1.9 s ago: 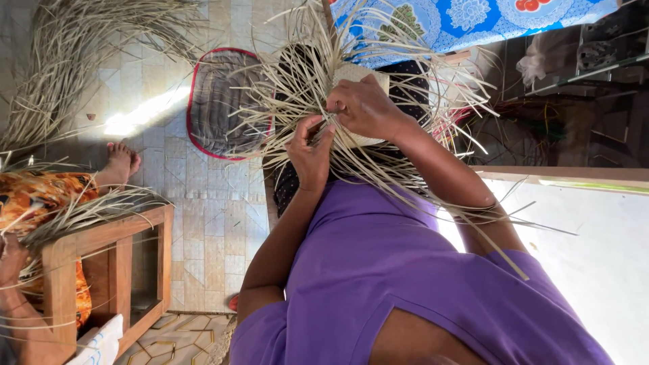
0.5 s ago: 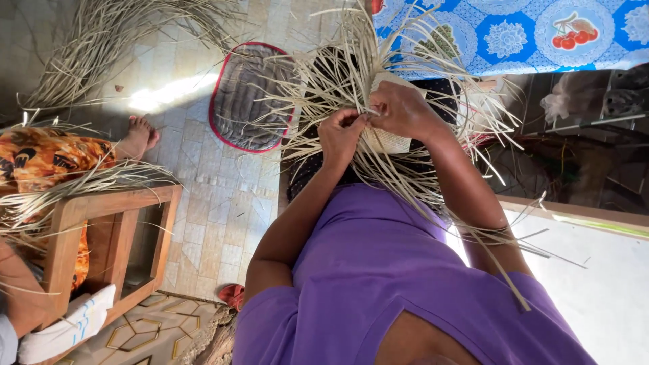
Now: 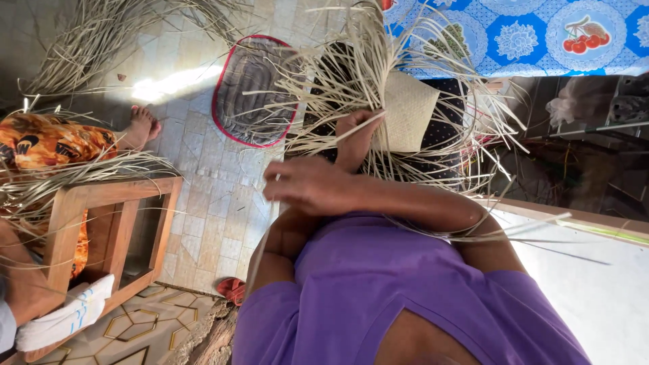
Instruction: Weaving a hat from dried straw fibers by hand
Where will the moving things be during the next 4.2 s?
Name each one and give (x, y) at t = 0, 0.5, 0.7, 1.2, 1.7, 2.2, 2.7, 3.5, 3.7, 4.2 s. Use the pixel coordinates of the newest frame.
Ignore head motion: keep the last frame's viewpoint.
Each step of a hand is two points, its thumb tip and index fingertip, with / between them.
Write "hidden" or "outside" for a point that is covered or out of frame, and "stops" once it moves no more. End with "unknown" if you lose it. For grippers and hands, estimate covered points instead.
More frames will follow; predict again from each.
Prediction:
left hand: (380, 112)/(382, 122) (375, 108)/(376, 127) (372, 110)/(376, 118) (355, 116)/(357, 120) (356, 114)/(352, 116) (359, 117)/(361, 124) (356, 122)/(356, 128) (355, 126)/(355, 134) (355, 135)/(357, 142) (364, 131)/(368, 134)
right hand: (281, 190)/(268, 197) (264, 224)/(275, 222) (289, 219)/(257, 191) (372, 132)/(387, 153) (371, 137)/(385, 156) (372, 132)/(378, 151) (376, 133)/(377, 151) (358, 124)/(365, 133) (364, 147)/(378, 152) (381, 155)/(387, 156)

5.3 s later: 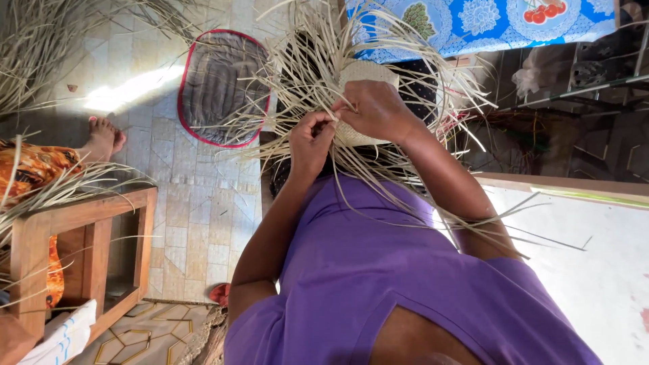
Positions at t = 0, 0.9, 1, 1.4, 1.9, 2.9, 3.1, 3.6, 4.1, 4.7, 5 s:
right hand: (339, 113)/(350, 108) (353, 113)/(369, 120) (346, 129)/(358, 136) (335, 107)/(336, 115) (339, 113)/(341, 112) (520, 70)/(440, 129) (427, 69)/(391, 111) (432, 226)/(425, 227) (375, 83)/(383, 66) (393, 71)/(369, 71) (389, 77)/(372, 64)

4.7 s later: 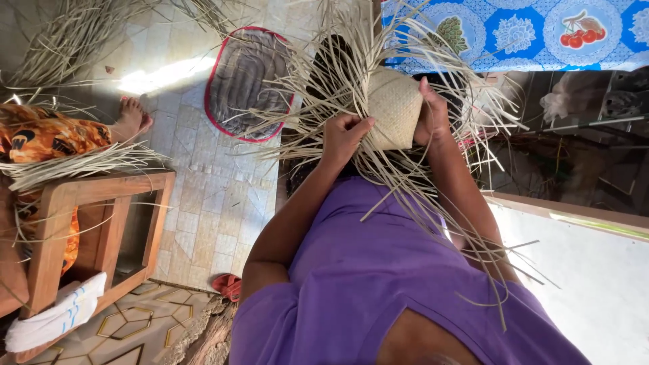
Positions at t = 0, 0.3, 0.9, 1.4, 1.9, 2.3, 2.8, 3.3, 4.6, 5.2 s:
partly woven straw hat with loose fibers: (383, 107) (382, 109) (443, 98) (412, 95) (421, 97) (419, 96) (419, 98) (421, 110) (410, 96) (411, 99)
left hand: (368, 117)/(365, 133) (369, 120)/(365, 136) (422, 102)/(411, 112) (391, 113)/(382, 121) (387, 117)/(380, 130) (386, 117)/(377, 116) (389, 121)/(385, 117) (376, 116)/(372, 126) (304, 119)/(315, 112) (360, 115)/(360, 110)
right hand: (425, 81)/(401, 80) (421, 87)/(404, 73) (482, 104)/(490, 72) (436, 114)/(438, 106) (412, 119)/(407, 119) (393, 110)/(395, 108) (398, 119)/(395, 117) (319, 137)/(331, 138) (381, 127)/(394, 152) (377, 132)/(390, 157)

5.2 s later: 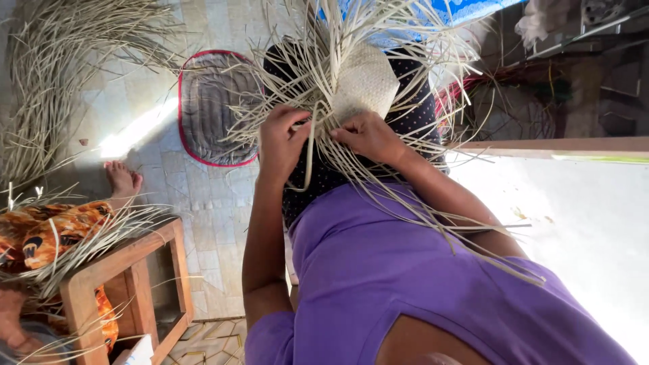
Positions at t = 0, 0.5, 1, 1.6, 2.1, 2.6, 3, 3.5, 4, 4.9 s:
left hand: (310, 120)/(309, 115) (323, 114)/(322, 119) (321, 115)/(321, 122) (324, 122)/(331, 123) (324, 116)/(326, 130) (330, 120)/(335, 126) (326, 115)/(330, 117) (337, 130)/(334, 129) (323, 123)/(326, 126) (327, 117)/(333, 126)
right hand: (333, 131)/(354, 151) (337, 122)/(341, 140) (340, 112)/(335, 112) (337, 139)/(340, 144) (350, 142)/(360, 157) (341, 118)/(341, 123) (326, 113)/(325, 114) (323, 82)/(331, 88) (330, 110)/(333, 106) (342, 128)/(353, 131)

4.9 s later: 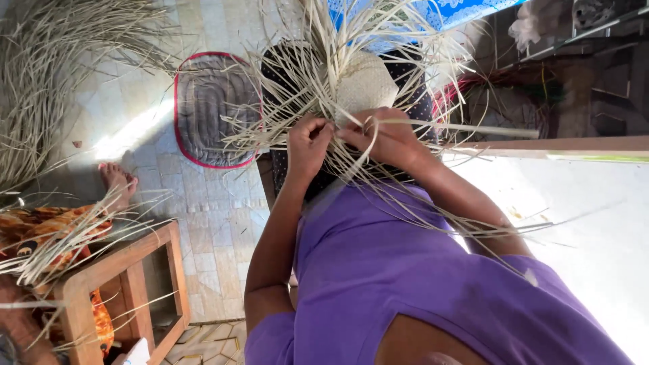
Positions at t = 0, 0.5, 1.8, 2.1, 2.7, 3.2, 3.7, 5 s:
left hand: (327, 123)/(333, 131) (335, 128)/(333, 131) (326, 117)/(326, 129) (335, 117)/(323, 121) (287, 34)/(282, 43) (319, 124)/(315, 126) (333, 114)/(324, 121) (328, 117)/(325, 116)
right hand: (342, 133)/(353, 136) (326, 103)/(329, 113) (460, 149)/(490, 156) (340, 140)/(354, 141) (345, 147)/(355, 149) (341, 145)/(349, 148) (339, 147)/(346, 148) (337, 108)/(341, 106)

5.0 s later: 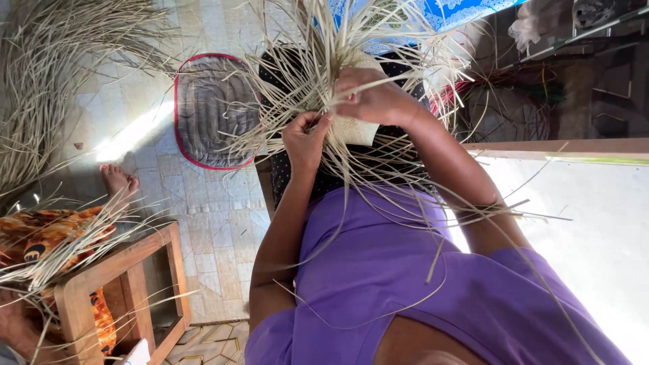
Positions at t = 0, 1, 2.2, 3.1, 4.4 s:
left hand: (329, 118)/(326, 117) (324, 112)/(328, 117) (319, 120)/(318, 126) (314, 127)/(315, 134) (326, 129)/(330, 137)
right hand: (337, 109)/(342, 107) (256, 224)/(264, 229) (337, 131)/(331, 138) (315, 122)/(309, 118) (345, 145)/(342, 148)

